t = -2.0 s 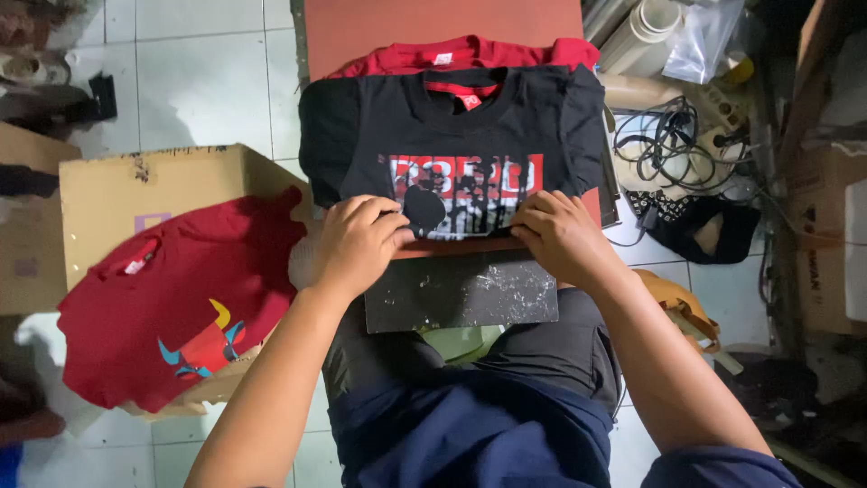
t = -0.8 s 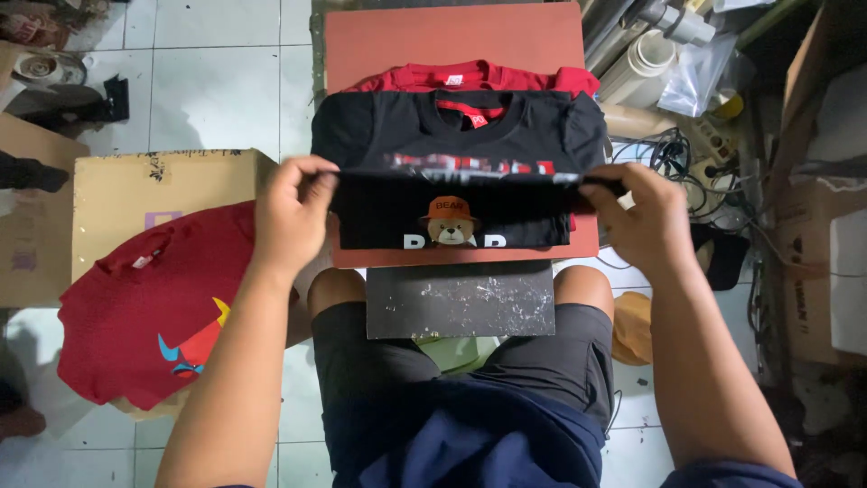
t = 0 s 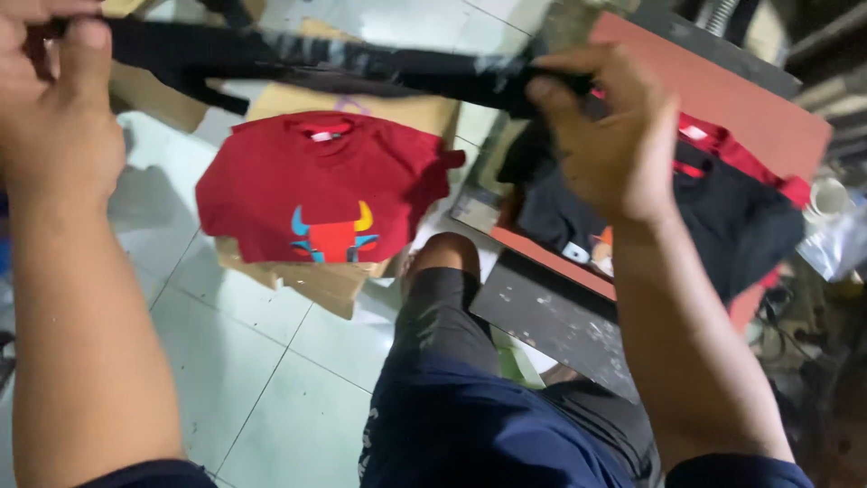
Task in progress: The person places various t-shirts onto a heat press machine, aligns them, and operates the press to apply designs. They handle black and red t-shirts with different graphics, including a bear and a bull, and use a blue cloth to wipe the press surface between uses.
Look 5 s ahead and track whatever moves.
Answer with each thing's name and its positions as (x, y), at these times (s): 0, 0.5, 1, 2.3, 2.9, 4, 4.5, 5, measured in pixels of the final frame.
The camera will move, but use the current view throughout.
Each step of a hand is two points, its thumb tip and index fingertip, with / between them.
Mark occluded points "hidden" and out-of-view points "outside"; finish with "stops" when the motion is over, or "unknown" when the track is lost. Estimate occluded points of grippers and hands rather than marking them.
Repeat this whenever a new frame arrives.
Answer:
black t-shirt with red and white graphic: (332, 65) (323, 178) (333, 177) (335, 246) stops
black t-shirt with orange-hat bear: (684, 224) (684, 224) (684, 224) (716, 216) (740, 192) (313, 169) (323, 162) (340, 181)
left hand: (83, 18)/(92, 5) (217, 241)/(219, 237) (333, 247)/(335, 229) (591, 223)/(580, 211) (560, 149)/(566, 141) (221, 229)/(221, 221) (293, 215)/(285, 201) (523, 211)/(520, 202)
right hand: (540, 84)/(546, 60) (417, 228)/(407, 222) (377, 256)/(369, 247) (696, 309)/(714, 297) (819, 279)/(826, 263) (420, 224)/(414, 218) (405, 244)/(393, 222) (619, 256)/(626, 238)

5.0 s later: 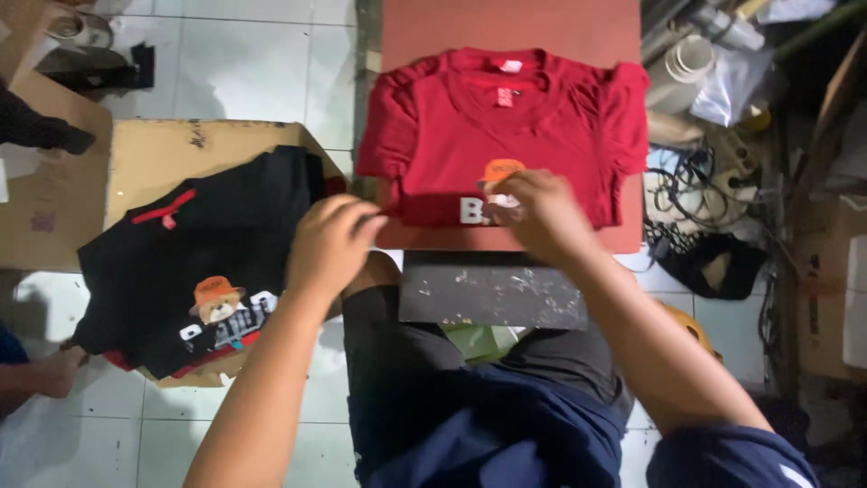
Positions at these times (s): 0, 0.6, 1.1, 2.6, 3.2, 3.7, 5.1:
red t-shirt with orange-hat bear: (504, 149) (525, 133) (521, 130) (380, 196) (163, 242) (190, 243) (219, 287)
red t-shirt with striped teddy: (509, 61) (509, 61) (509, 61) (509, 61) (509, 61) (509, 61) (504, 125)
left hand: (382, 217)/(377, 209) (470, 186)/(455, 179) (466, 182)/(456, 168) (145, 144)/(123, 134) (89, 334)/(86, 324) (167, 322)/(163, 301) (418, 184)/(419, 173)
right hand: (492, 214)/(489, 195) (577, 193)/(583, 188) (574, 197)/(577, 191) (571, 119)/(574, 95) (274, 245)/(257, 241) (299, 278)/(276, 265) (592, 197)/(593, 189)

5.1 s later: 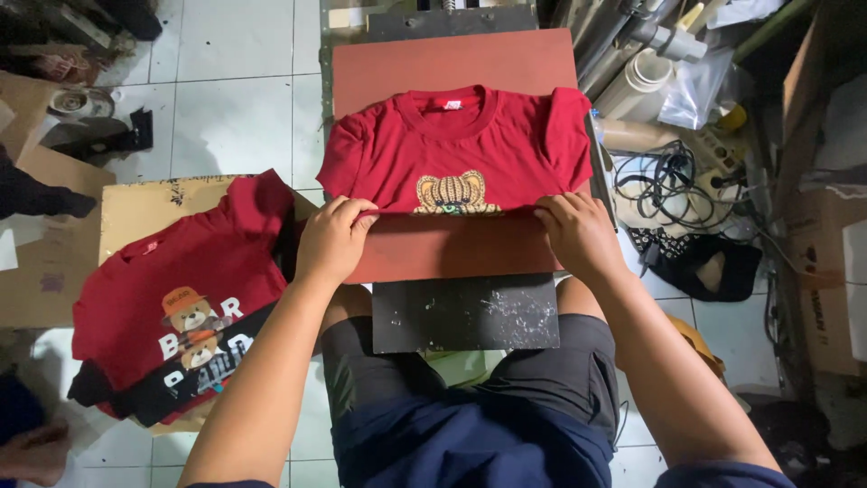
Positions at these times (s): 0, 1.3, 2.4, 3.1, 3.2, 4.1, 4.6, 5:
red t-shirt with orange-hat bear: (183, 285) (183, 285) (183, 285) (183, 285) (183, 285) (183, 285) (193, 338) (153, 344)
red t-shirt with striped teddy: (454, 156) (438, 160) (146, 285) (156, 277) (157, 275) (143, 286) (160, 281) (129, 295)
left hand: (373, 220)/(374, 210) (317, 217)/(322, 207) (89, 387)/(92, 376) (145, 347)/(145, 342) (141, 346)/(139, 340) (100, 378)/(106, 371) (157, 367)/(140, 350) (91, 378)/(94, 370)
right hand: (541, 216)/(542, 208) (575, 193)/(565, 179) (257, 283)/(248, 282) (240, 308)/(245, 287) (251, 303)/(245, 286) (232, 292)/(235, 294) (234, 308)/(252, 297) (194, 312)/(203, 304)

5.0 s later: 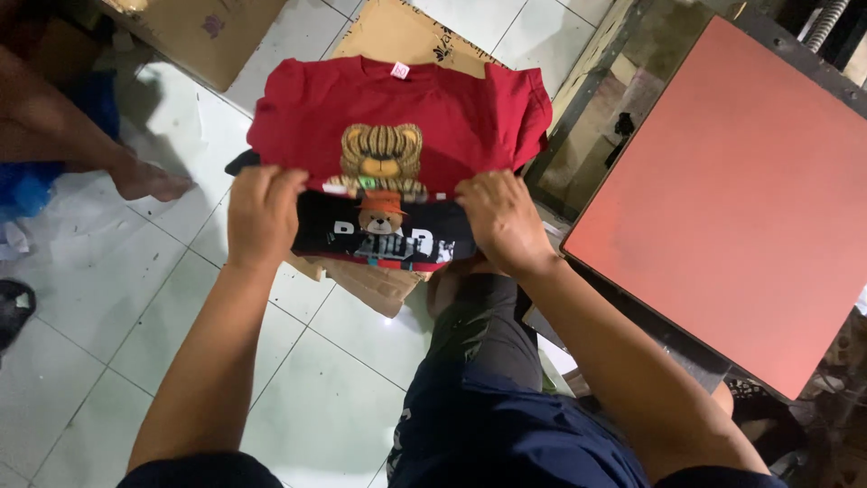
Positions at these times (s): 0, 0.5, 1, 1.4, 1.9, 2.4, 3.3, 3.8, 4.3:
black t-shirt with red and white graphic: (385, 248) (385, 248) (385, 248) (377, 256) (386, 247) (394, 238) (372, 231) (379, 233) (509, 221)
black t-shirt with orange-hat bear: (379, 217) (358, 233) (373, 220) hidden hidden hidden hidden hidden hidden
red t-shirt with striped teddy: (390, 133) (385, 155) (387, 148) (385, 172) (386, 170) (389, 167) (380, 160) (392, 158) (535, 218)
red t-shirt with bull graphic: (386, 264) (386, 264) (386, 264) (386, 264) (386, 264) (386, 264) (377, 242) (389, 245) (534, 306)
left hand: (297, 181)/(302, 175) (317, 224)/(313, 217) (319, 210)/(319, 203) (320, 248)/(320, 238) (329, 244)/(346, 213) (356, 263)/(351, 210) (319, 222)/(319, 203) (303, 229)/(307, 201) (328, 185)/(332, 141)
right hand: (453, 197)/(457, 193) (450, 237)/(449, 227) (446, 222)/(442, 219) (438, 253)/(437, 245) (442, 275)/(425, 232) (454, 232)/(446, 214) (436, 242)/(430, 225) (464, 234)/(456, 222) (703, 304)/(660, 278)

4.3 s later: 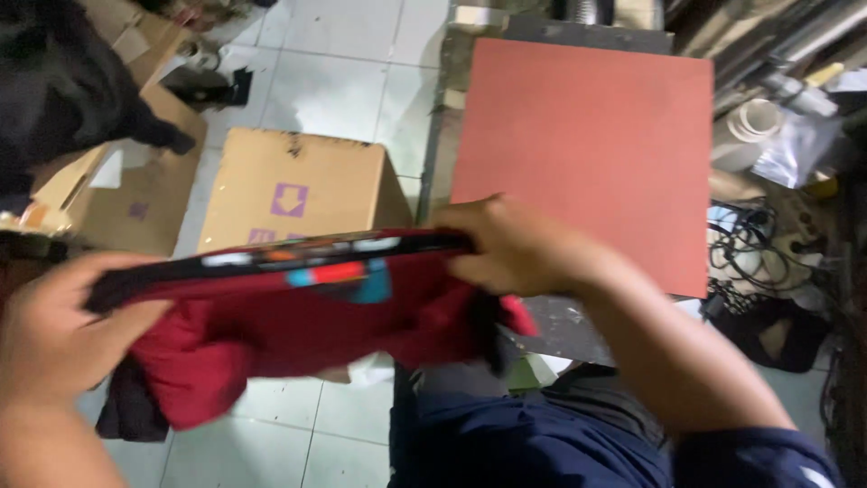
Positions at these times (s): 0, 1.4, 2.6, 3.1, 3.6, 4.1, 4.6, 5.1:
red t-shirt with orange-hat bear: hidden hidden (671, 222) (671, 222) (659, 221) (648, 221) (650, 205) hidden
red t-shirt with striped teddy: (305, 253) (597, 156) (600, 150) (608, 150) stops
red t-shirt with bull graphic: (318, 319) (604, 240) stops
left hand: (164, 297)/(157, 263) (530, 237)/(541, 214) (520, 195)/(508, 195) (589, 213)/(580, 198) (563, 217)/(559, 207) (536, 209)/(551, 208) (551, 197)/(540, 193) (551, 221)/(547, 210)
right hand: (463, 259)/(431, 254) (635, 245)/(638, 225) (651, 212)/(653, 213) (650, 211)/(651, 210) (602, 233)/(625, 196) (627, 229)/(622, 219) (630, 213)/(626, 210) (624, 230)/(626, 222)

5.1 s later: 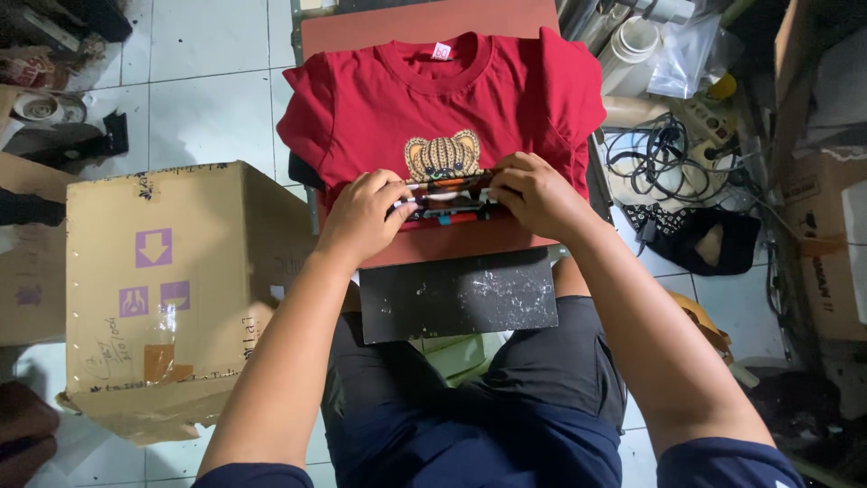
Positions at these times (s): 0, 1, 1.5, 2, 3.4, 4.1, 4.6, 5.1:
black t-shirt with red and white graphic: hidden hidden hidden hidden hidden (449, 200) (450, 190) (449, 169)
black t-shirt with orange-hat bear: (443, 205) (443, 205) (443, 205) (443, 205) (443, 205) (446, 175) hidden hidden
red t-shirt with bull graphic: (454, 218) (454, 218) (454, 218) (456, 185) (454, 215) stops
left hand: (414, 206)/(407, 195) (417, 225)/(414, 197) (409, 201)/(410, 192) (399, 197)/(402, 185) (396, 186)/(395, 178) (394, 183)/(398, 171) (398, 200)/(396, 192) (386, 177)/(388, 170)
right hand: (491, 195)/(490, 186) (486, 206)/(485, 188) (499, 195)/(490, 191) (493, 179)/(496, 173) (505, 170)/(500, 161) (510, 167)/(507, 157) (501, 185)/(503, 173) (513, 167)/(511, 158)

